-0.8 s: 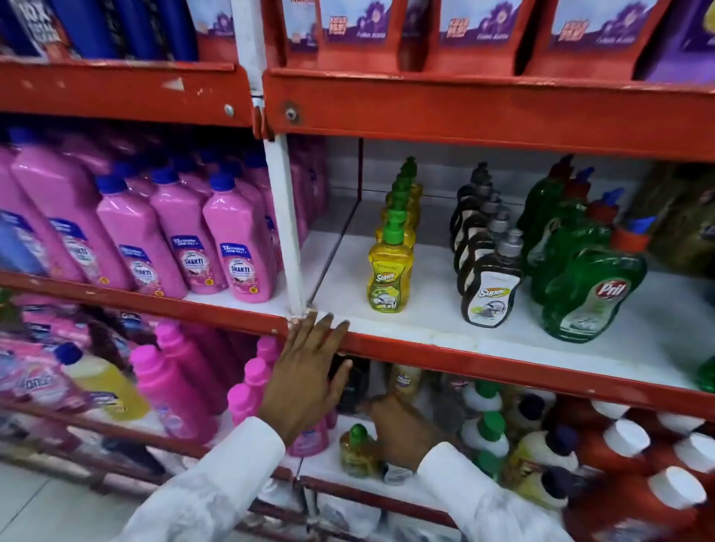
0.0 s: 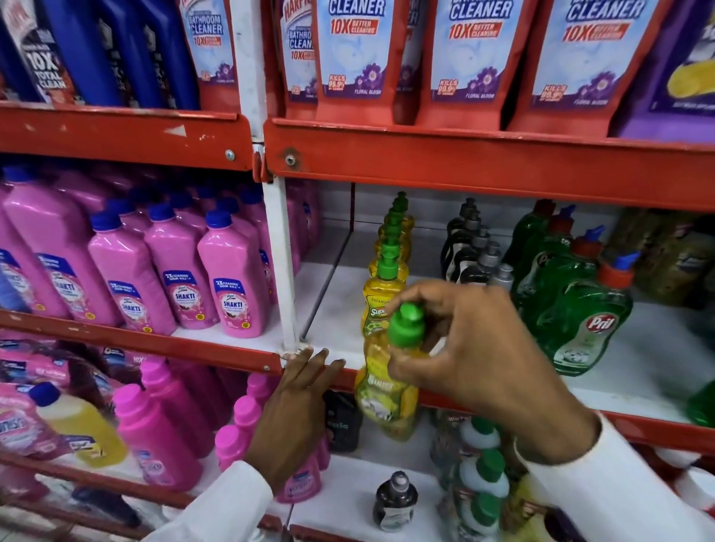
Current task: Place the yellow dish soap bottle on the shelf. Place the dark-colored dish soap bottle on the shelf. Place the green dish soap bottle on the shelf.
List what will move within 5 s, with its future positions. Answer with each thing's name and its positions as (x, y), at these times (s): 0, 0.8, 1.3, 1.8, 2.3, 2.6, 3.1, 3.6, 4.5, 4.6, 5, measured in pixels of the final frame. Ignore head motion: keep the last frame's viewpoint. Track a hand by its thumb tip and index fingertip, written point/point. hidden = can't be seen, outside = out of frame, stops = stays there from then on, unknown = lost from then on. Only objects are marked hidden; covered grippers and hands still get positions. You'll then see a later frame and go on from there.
yellow dish soap bottle with green cap: (390, 374) (378, 327) stops
dark dish soap bottle with grey cap: (394, 504) (394, 504) (394, 504) (425, 485) (502, 346) (484, 345) stops
green Pril dish soap bottle: (704, 405) (704, 405) (704, 405) (704, 405) (704, 405) (704, 405) (704, 405) outside (637, 357) (637, 356) (630, 357)
left hand: (309, 407)/(339, 359) (355, 420)/(355, 373) (379, 420)/(393, 374) (367, 421)/(386, 377) (391, 414)/(391, 378) (402, 414)/(397, 378) (527, 448)/(539, 405) (550, 428)/(547, 403) (561, 396)/(563, 365) (581, 396)/(571, 359) (574, 390)/(565, 357)
right hand: (393, 364)/(386, 320) (391, 320)/(391, 267) (403, 485)/(402, 457) (425, 481)/(425, 453) (499, 325)/(509, 290) (484, 323)/(492, 291) (639, 380)/(653, 368) (714, 379)/outside (611, 404)/(622, 359) (615, 402)/(610, 363) (614, 407)/(625, 377)

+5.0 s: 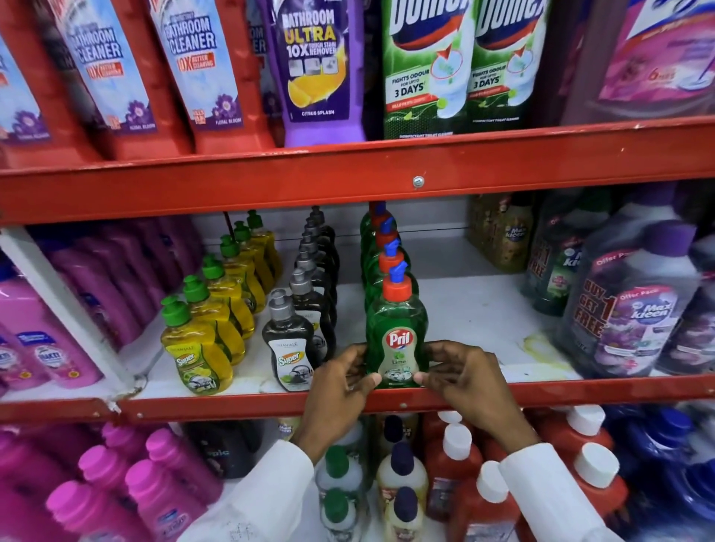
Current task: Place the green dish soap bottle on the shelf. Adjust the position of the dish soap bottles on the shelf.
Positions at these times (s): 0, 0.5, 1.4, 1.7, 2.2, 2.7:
dark dish soap bottle with grey cap: (289, 346) (289, 346) (302, 350) stops
left hand: (378, 374)/(374, 344) (376, 376)/(370, 342) (290, 377)/(286, 351) (294, 378)/(292, 353) (184, 371)/(180, 358) (188, 381)/(183, 353)
right hand: (413, 382)/(417, 352) (422, 373)/(433, 343) (320, 379)/(320, 355) (323, 379)/(324, 352) (283, 395)/(274, 380) (214, 369)/(210, 347)

